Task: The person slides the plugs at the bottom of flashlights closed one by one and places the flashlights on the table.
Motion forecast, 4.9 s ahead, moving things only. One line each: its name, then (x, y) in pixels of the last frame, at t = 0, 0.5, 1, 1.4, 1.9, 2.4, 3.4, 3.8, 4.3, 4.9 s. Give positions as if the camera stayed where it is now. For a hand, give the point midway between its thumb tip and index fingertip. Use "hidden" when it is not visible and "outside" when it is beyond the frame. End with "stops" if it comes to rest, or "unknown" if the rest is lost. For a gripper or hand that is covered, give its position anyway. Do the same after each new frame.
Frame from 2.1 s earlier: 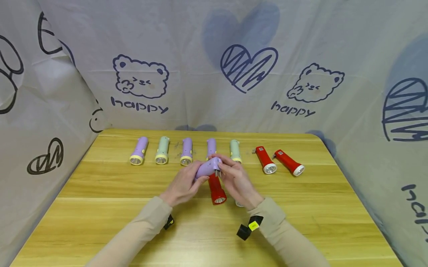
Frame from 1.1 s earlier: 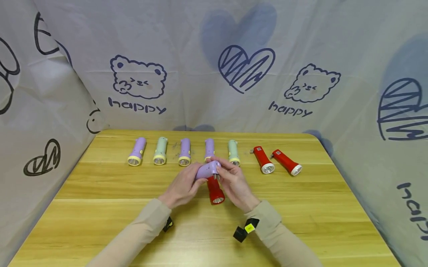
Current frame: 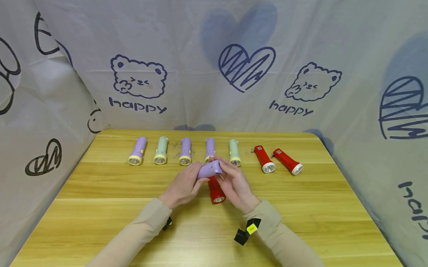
purple flashlight with yellow rim: (205, 172) (204, 175) (204, 175) (206, 175) (204, 170) (188, 159) (133, 175) (125, 183) (122, 187) (122, 187)
left hand: (208, 170) (208, 172) (209, 173) (210, 172) (208, 171) (192, 159) (139, 173) (131, 181) (128, 185) (128, 185)
right hand: (215, 158) (214, 161) (215, 161) (217, 161) (220, 157) (221, 157) (206, 167) (205, 171) stops

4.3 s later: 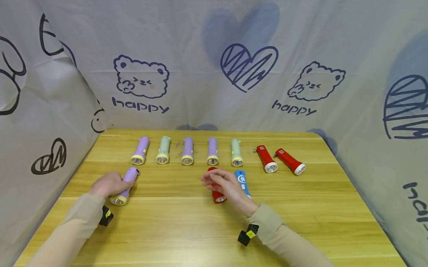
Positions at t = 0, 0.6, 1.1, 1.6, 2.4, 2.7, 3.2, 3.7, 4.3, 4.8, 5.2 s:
all-red flashlight: (217, 186) (217, 186) (217, 186) (217, 186) (217, 186) (217, 186) (216, 185) (215, 187) (213, 190) (209, 186) (208, 179)
left hand: (132, 184) (132, 184) (132, 181) (153, 155) (190, 172) (193, 176) (194, 176) (195, 175) (192, 171) (188, 160) (190, 151)
right hand: (205, 172) (206, 172) (212, 166) (214, 156) (212, 181) (212, 183) (211, 184) (211, 185) (211, 189) (204, 183) (203, 176)

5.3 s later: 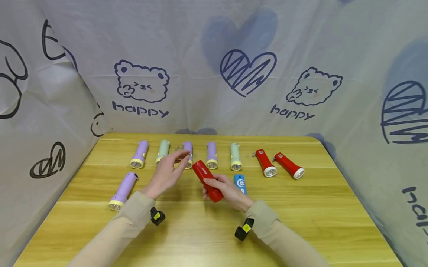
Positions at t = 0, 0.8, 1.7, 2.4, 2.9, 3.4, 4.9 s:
left hand: (190, 153) (199, 159) (199, 166) stops

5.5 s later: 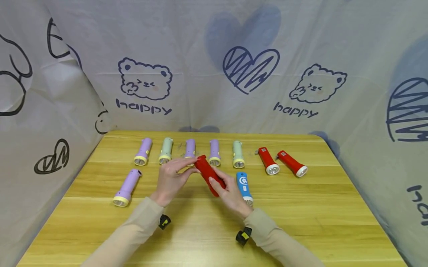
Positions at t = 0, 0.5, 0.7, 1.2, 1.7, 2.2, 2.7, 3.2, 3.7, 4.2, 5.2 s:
all-red flashlight: (210, 176) (211, 174) (211, 174) (211, 177) (207, 180) (202, 188) (197, 188) (181, 174) (161, 174) (155, 181) (157, 184)
left hand: (198, 163) (200, 162) (201, 161) (199, 164) (196, 166) (195, 172) (191, 170) (170, 156) (148, 160) (141, 166) (142, 167)
right hand: (209, 170) (209, 169) (209, 168) (208, 171) (205, 175) (198, 184) (195, 185) (181, 172) (162, 172) (156, 179) (162, 178)

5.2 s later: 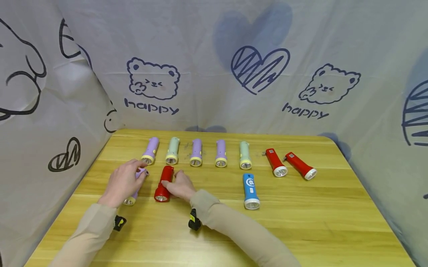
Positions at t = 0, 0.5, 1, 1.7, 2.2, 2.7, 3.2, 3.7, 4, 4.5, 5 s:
left hand: (149, 167) (152, 164) (168, 154) (204, 151) (222, 158) (240, 167) (252, 171) (252, 171) (252, 170) (250, 168) (240, 161)
right hand: (169, 178) (172, 174) (194, 162) (237, 156) (262, 155) (265, 153) (267, 153) (269, 157) (269, 158) (271, 160) (269, 157)

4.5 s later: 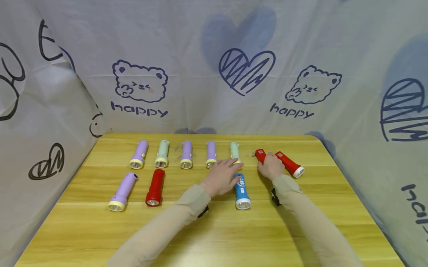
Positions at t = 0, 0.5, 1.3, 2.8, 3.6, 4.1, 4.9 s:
red flashlight with white rim: (265, 162) (264, 159) (245, 155) (228, 169) stops
left hand: (240, 169) (230, 161) (211, 145) (216, 156) stops
right hand: (260, 159) (258, 156) (239, 153) (222, 168) (219, 168) stops

